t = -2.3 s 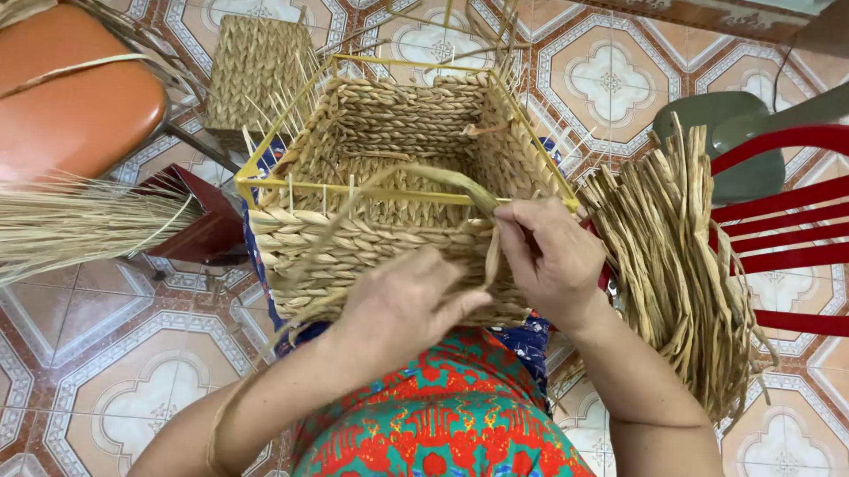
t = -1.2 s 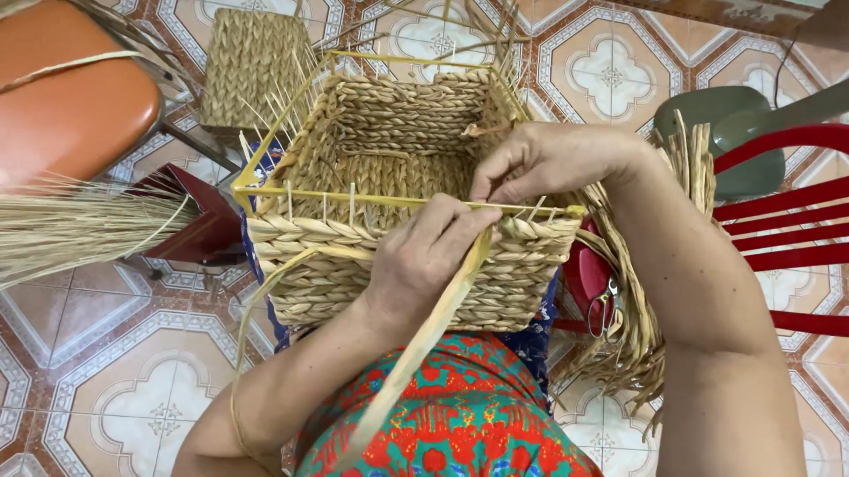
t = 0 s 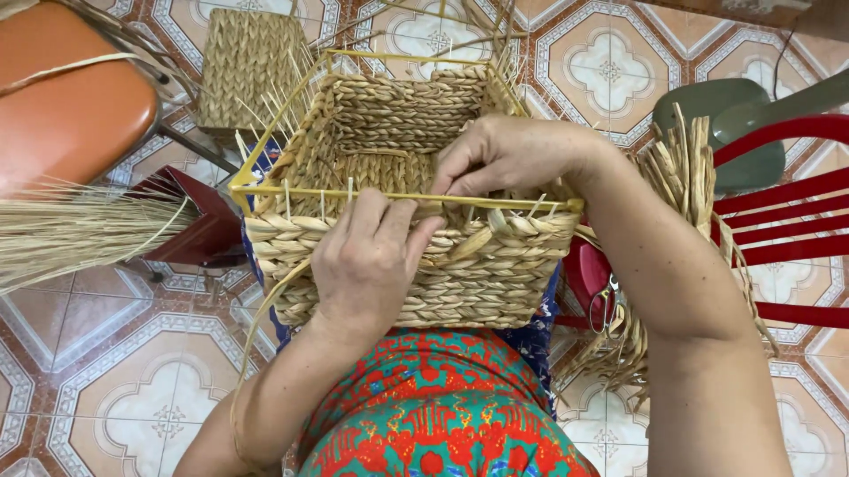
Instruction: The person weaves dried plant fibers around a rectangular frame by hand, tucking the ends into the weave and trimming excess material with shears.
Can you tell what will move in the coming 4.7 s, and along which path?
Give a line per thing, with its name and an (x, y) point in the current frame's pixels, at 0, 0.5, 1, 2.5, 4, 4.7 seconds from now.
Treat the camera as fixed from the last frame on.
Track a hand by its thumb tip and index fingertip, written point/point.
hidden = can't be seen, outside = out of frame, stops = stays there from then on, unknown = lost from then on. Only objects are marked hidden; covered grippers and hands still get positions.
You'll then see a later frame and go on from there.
pale greenish dried fiber strand: (444, 212) (372, 209) (461, 260) (461, 294) (468, 303) (462, 303)
long golden dried fiber strand: (265, 305) (319, 286) (319, 286) (272, 273) (527, 106) (513, 148)
left hand: (433, 225)/(410, 206) (271, 223)/(265, 230) (435, 339)/(438, 322) (452, 252)/(458, 204) (485, 250)/(490, 208) (469, 245)/(494, 215)
right hand: (448, 206)/(434, 208) (484, 234)/(504, 153) (458, 238)/(477, 175) (533, 268)/(507, 264) (550, 40)/(538, 53) (498, 194)/(492, 184)

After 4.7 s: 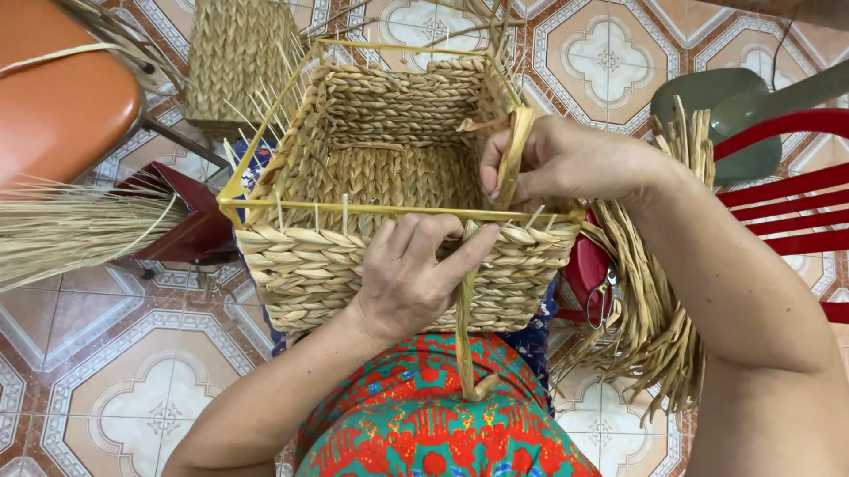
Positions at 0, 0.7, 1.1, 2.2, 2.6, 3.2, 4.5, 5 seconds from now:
woven rectangular basket with yellow frame: (398, 195) (398, 195) (405, 195) (405, 202) (403, 203) (400, 212) (399, 212) (394, 216)
pale greenish dried fiber strand: (463, 315) (455, 319) (465, 319) (429, 322) (448, 317) (517, 225) (591, 249) (553, 252)
long golden dried fiber strand: (515, 152) (509, 159) (510, 166) (673, 255) (625, 314) (537, 354) (537, 354) (595, 305)
left hand: (470, 254)/(495, 224) (485, 249)/(486, 223) (496, 240)/(499, 228) (465, 247)/(464, 229) (462, 254)/(479, 225) (478, 239)/(495, 220) (497, 231)/(506, 222) (518, 262)/(525, 234)
right hand: (498, 199)/(493, 189) (499, 207)/(486, 210) (503, 214)/(503, 222) outside/(843, 59) outside (549, 214)/(553, 191) (585, 251)/(594, 241) (588, 272)/(586, 251)

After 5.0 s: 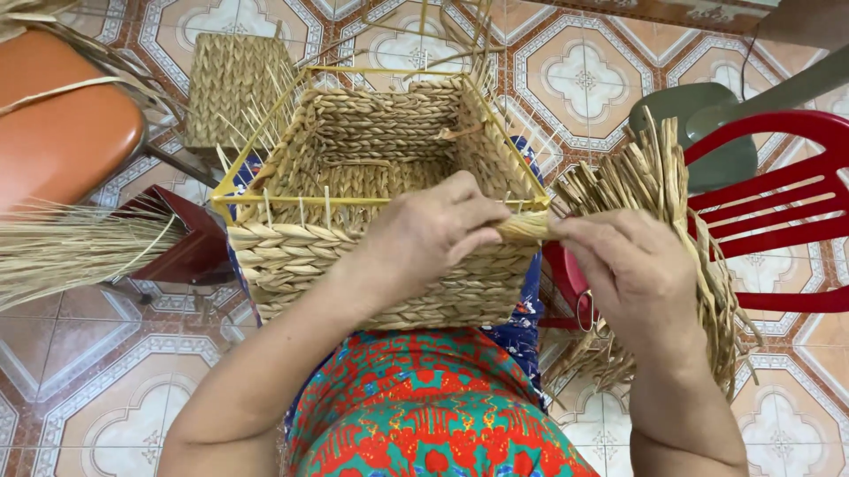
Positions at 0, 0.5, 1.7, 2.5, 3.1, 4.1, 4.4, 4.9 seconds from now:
pale greenish dried fiber strand: (531, 228) (592, 232) (655, 281) (668, 206) (594, 227) (571, 270) (563, 284) (563, 284)
long golden dried fiber strand: (562, 263) (612, 220) hidden (550, 258) (554, 252) (727, 325) (714, 342) (672, 304)
left hand: (498, 239)/(503, 213) (484, 221)/(490, 201) (511, 248)/(515, 221) (503, 234)/(525, 214) (503, 233)/(520, 193) (496, 273)/(519, 259) (496, 276)/(515, 261) (488, 274)/(514, 252)
right hand: (563, 245)/(560, 225) (516, 225)/(512, 203) (573, 278)/(567, 256) (565, 239)/(583, 198) (583, 253)/(588, 225) (735, 307)/(705, 283) (713, 344)/(681, 310) (560, 257)/(557, 239)

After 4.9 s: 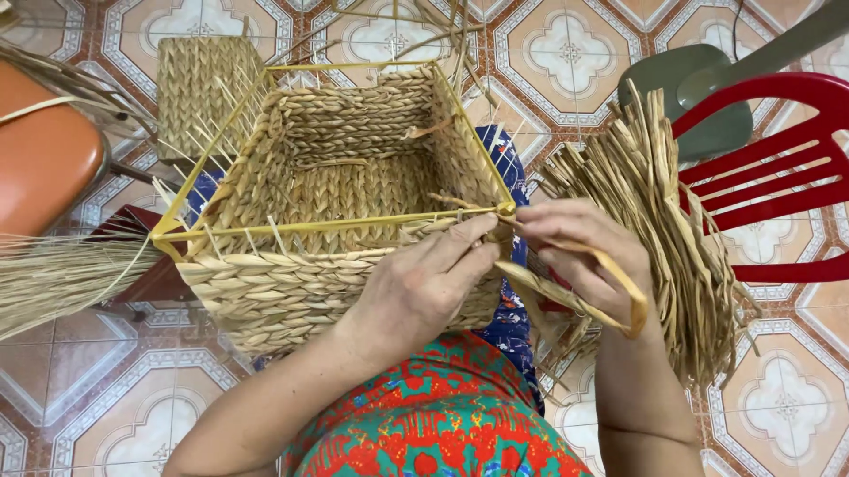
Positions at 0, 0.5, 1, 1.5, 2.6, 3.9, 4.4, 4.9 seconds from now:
woven rectangular basket with yellow frame: (345, 213) (341, 214) (341, 211) (345, 210) (355, 196) (361, 205) (353, 206) (354, 202)
pale greenish dried fiber strand: (531, 305) (531, 305) (531, 305) (531, 305) (531, 305) (531, 305) (531, 305) (551, 280)
long golden dried fiber strand: (637, 311) (640, 286) (602, 302) (600, 314) (614, 149) (537, 187) stops
left hand: (464, 272)/(487, 248) (477, 265)/(483, 247) (476, 267)/(486, 241) (488, 288)/(477, 257) (481, 220)/(478, 194) (470, 195)/(475, 186) (428, 164)/(445, 136) (439, 210)/(440, 194)
right hand: (537, 247)/(533, 229) (521, 212)/(514, 197) (513, 201)/(504, 191) (513, 202)/(511, 201) (692, 129)/(693, 128) (569, 283)/(595, 269) (579, 281)/(600, 272) (549, 282)/(566, 224)

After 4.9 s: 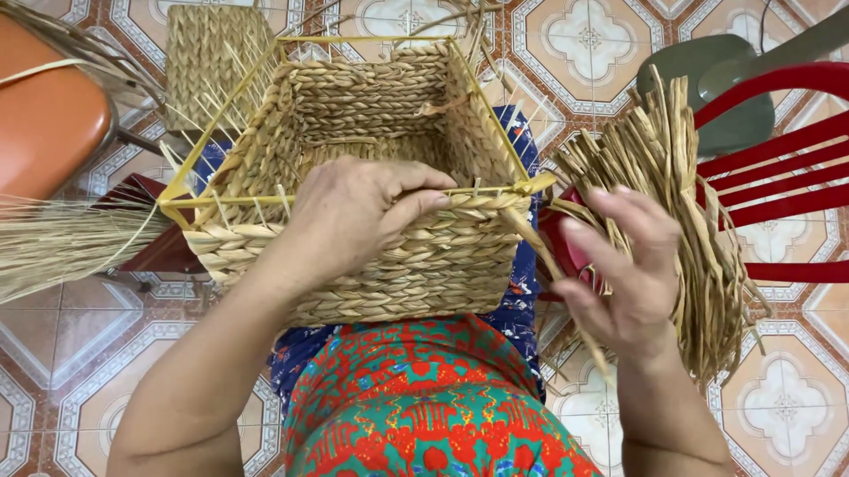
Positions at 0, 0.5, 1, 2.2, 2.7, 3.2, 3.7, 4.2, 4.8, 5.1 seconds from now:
woven rectangular basket with yellow frame: (358, 189) (354, 188) (357, 193) (363, 193) (363, 199) (363, 199) (359, 202) (362, 202) (362, 203) (352, 207)
pale greenish dried fiber strand: (557, 278) (545, 284) (535, 289) hidden hidden (535, 270) (546, 229) (547, 222) (550, 195) (531, 180)
left hand: (445, 201)/(447, 186) (454, 202)/(440, 195) (455, 201)/(437, 193) (459, 199)/(471, 179) (477, 187)/(478, 185) (455, 212)/(462, 194) (477, 216)/(478, 200) (483, 228)/(476, 214) (528, 213)/(509, 211) (536, 192)/(518, 190)
right hand: (554, 281)/(574, 222) (496, 255)/(495, 208) (498, 237)/(492, 201) (479, 226)/(481, 200) (505, 251)/(505, 220) (535, 259)/(540, 246) (560, 242)/(573, 224) (560, 231)/(572, 220) (563, 180)/(573, 170) (541, 178)/(535, 166)

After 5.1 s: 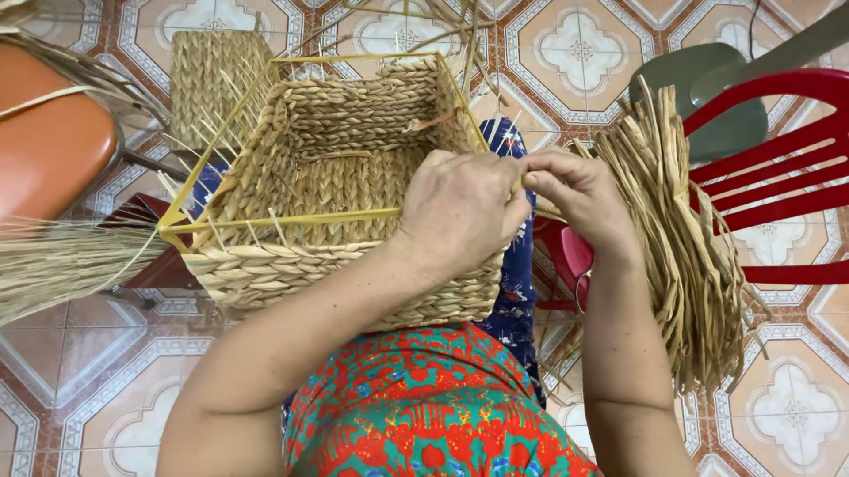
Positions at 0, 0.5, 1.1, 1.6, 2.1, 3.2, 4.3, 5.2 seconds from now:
woven rectangular basket with yellow frame: (349, 205) (357, 219) (389, 172) (395, 160) (379, 163) (371, 156) (367, 155) (374, 155)
pale greenish dried fiber strand: (520, 179) (345, 112) (279, 129) (292, 161) (247, 178) (293, 153) (293, 181) (299, 152)
long golden dried fiber strand: (548, 213) (396, 172) (318, 237) (327, 246) (330, 244) (322, 216) (328, 200) (352, 224)
left hand: (523, 189)/(507, 188) (246, 177)/(237, 211) (202, 144)/(197, 140) (230, 172)/(215, 155) (215, 173)/(203, 158) (232, 153)/(240, 144) (258, 154)/(263, 136) (276, 163)/(269, 131)
right hand: (531, 178)/(525, 167) (552, 122)/(551, 114) (568, 138)/(563, 141) (557, 140)/(574, 128) (279, 168)/(253, 136) (301, 209)/(299, 190) (309, 170)/(300, 130) (342, 175)/(320, 163)

